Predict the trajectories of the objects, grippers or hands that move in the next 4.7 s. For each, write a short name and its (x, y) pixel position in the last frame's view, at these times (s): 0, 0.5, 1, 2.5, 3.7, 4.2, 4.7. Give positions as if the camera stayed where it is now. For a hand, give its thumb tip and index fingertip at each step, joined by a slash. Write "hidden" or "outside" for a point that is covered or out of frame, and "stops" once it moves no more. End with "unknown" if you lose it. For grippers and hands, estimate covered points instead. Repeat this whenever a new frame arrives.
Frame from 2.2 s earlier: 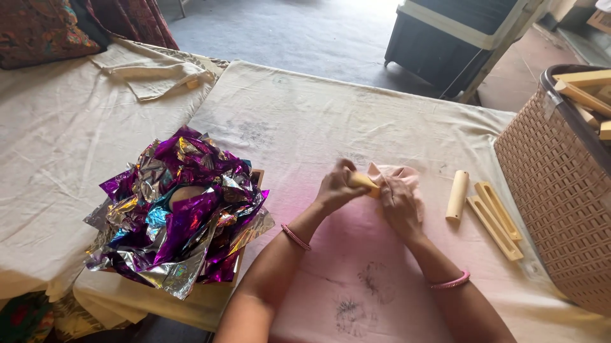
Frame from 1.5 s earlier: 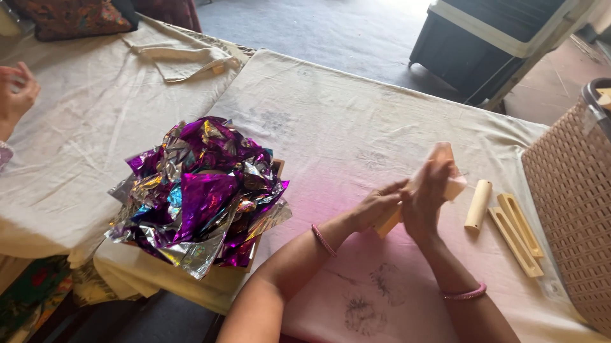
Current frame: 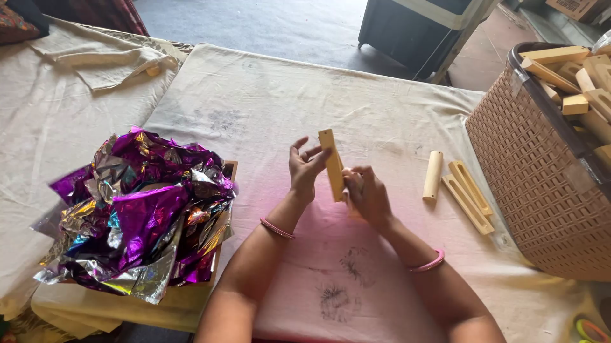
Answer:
light wooden holder blocks: (332, 166) (350, 200) (338, 166) (348, 175) (354, 177) (359, 176) (359, 175)
pale pink cloth: (351, 198) (373, 165) (346, 186) (355, 169) (372, 166) (383, 160) (382, 162)
left hand: (330, 153)/(311, 138) (354, 171)/(366, 168) (327, 154)/(344, 155) (341, 162)/(348, 156) (350, 171)/(359, 154) (351, 171)/(360, 159) (349, 171)/(358, 160)
right hand: (351, 180)/(350, 179) (362, 175)/(365, 153) (329, 201)/(323, 190) (347, 189)/(343, 181) (375, 170)/(375, 156) (385, 166)/(386, 149) (380, 168)/(381, 154)

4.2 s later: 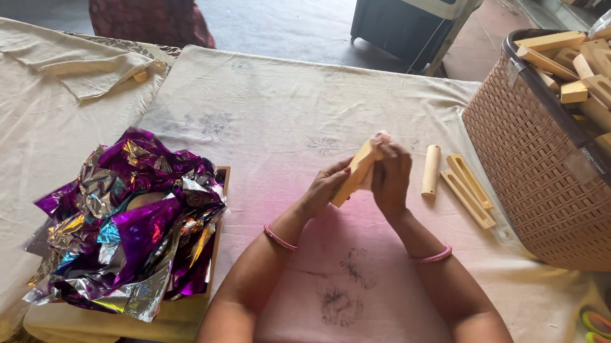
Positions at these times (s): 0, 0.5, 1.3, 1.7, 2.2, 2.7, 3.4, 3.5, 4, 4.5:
light wooden holder blocks: (354, 173) (354, 173) (350, 173) (344, 170) (337, 188) (332, 183) (347, 180) (355, 172) (343, 177) (340, 176)
pale pink cloth: (377, 157) (377, 159) (361, 164) (372, 159) (362, 159) (348, 164) (370, 153) (372, 156) (356, 159) (352, 165)
left hand: (346, 169)/(355, 156) (344, 169)/(353, 157) (344, 188)/(345, 151) (340, 183)/(325, 139) (335, 160)/(344, 157) (332, 160)/(343, 155) (350, 171)/(356, 160) (357, 178)/(356, 160) (348, 188)/(337, 172) (335, 185)/(329, 154)
right hand: (380, 162)/(380, 145) (375, 165)/(375, 151) (361, 174)/(357, 161) (370, 169)/(369, 156) (354, 172)/(348, 158) (338, 186)/(333, 173) (377, 163)/(374, 142) (387, 163)/(383, 144) (356, 180)/(345, 166) (340, 182)/(330, 175)

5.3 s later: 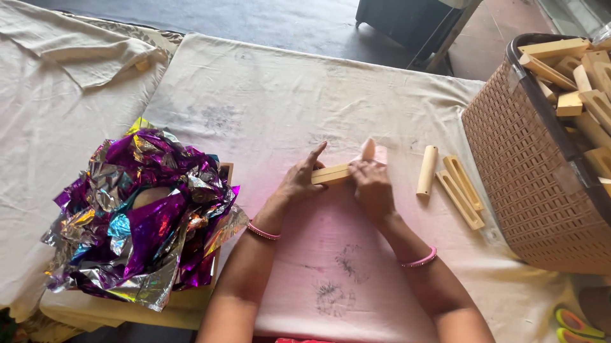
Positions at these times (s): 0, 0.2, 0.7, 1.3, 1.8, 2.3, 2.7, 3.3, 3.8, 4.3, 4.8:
light wooden holder blocks: (333, 174) (350, 169) (368, 162) (319, 148) (319, 140) (328, 141) (337, 170) (326, 171) (334, 169) (350, 169) (338, 166)
pale pink cloth: (371, 156) (346, 157) (347, 151) (337, 152) (315, 152) (321, 147) (358, 130) (342, 143) (367, 141) (387, 141) (374, 147)
left hand: (323, 187)/(324, 139) (325, 178)/(331, 140) (332, 169)/(331, 132) (310, 138)/(316, 135) (304, 142)/(321, 129) (317, 149)/(326, 143) (335, 153)/(344, 146) (326, 150)/(333, 138) (334, 155)/(344, 142) (351, 167)/(356, 152) (330, 183)/(330, 154)
right hand: (360, 170)/(353, 166) (336, 182)/(322, 172) (340, 166)/(328, 163) (329, 182)/(323, 172) (310, 206)/(308, 182) (322, 181)/(315, 162) (352, 157)/(350, 141) (331, 175)/(335, 156) (349, 163)/(350, 143) (375, 150)/(382, 132) (358, 160)/(355, 150)

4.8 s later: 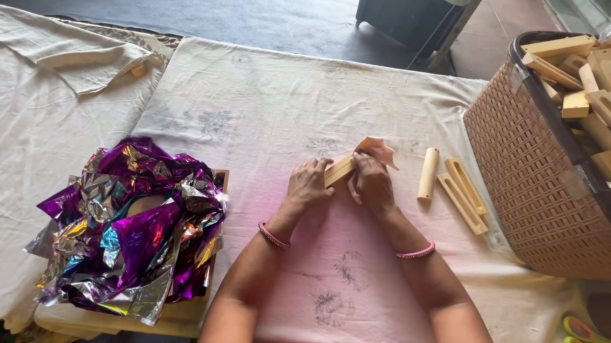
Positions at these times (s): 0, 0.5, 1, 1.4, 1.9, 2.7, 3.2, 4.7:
light wooden holder blocks: (338, 171) (316, 166) (332, 176) (338, 186) (338, 183) (353, 171) (333, 170) (326, 160)
pale pink cloth: (374, 152) (332, 171) (359, 160) (370, 157) (371, 163) (370, 150) (357, 153) (322, 161)
left hand: (330, 189)/(330, 160) (309, 150)/(297, 135) (331, 157)/(340, 145) (338, 163)/(351, 151) (336, 163)/(348, 156) (348, 184)/(348, 168) (341, 177)/(330, 149) (316, 154)/(329, 149)
right hand: (358, 166)/(355, 156) (336, 180)/(330, 172) (346, 175)/(342, 162) (351, 172)/(345, 158) (348, 166)/(347, 157) (367, 160)/(361, 152) (356, 169)/(346, 157) (327, 199)/(322, 193)

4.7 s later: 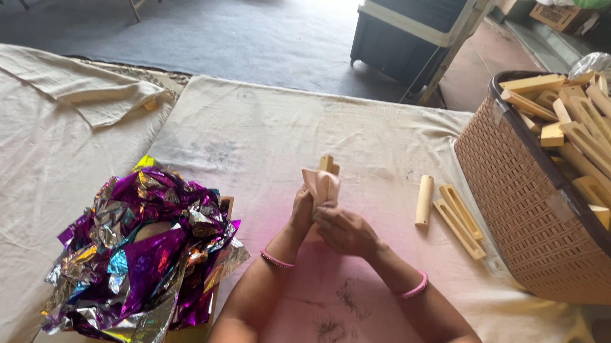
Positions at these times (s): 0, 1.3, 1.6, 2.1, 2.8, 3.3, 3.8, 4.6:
light wooden holder blocks: (325, 186) (343, 210) (315, 184) (352, 211) (354, 195) (346, 197) (325, 190) (335, 200)
pale pink cloth: (321, 187) (358, 193) (304, 188) (373, 180) (375, 184) (379, 184) (333, 216) (339, 201)
left hand: (315, 180)/(327, 176) (346, 201)/(356, 187) (307, 178)/(318, 164) (354, 207)/(361, 188) (359, 208)/(358, 182) (342, 208)/(330, 176) (315, 176)/(317, 170) (332, 188)/(343, 181)
right hand: (326, 223)/(322, 217) (374, 184)/(370, 175) (313, 232)/(308, 211) (379, 187)/(392, 164) (386, 179)/(386, 167) (362, 189)/(363, 177) (334, 225)/(341, 210) (331, 215)/(335, 185)

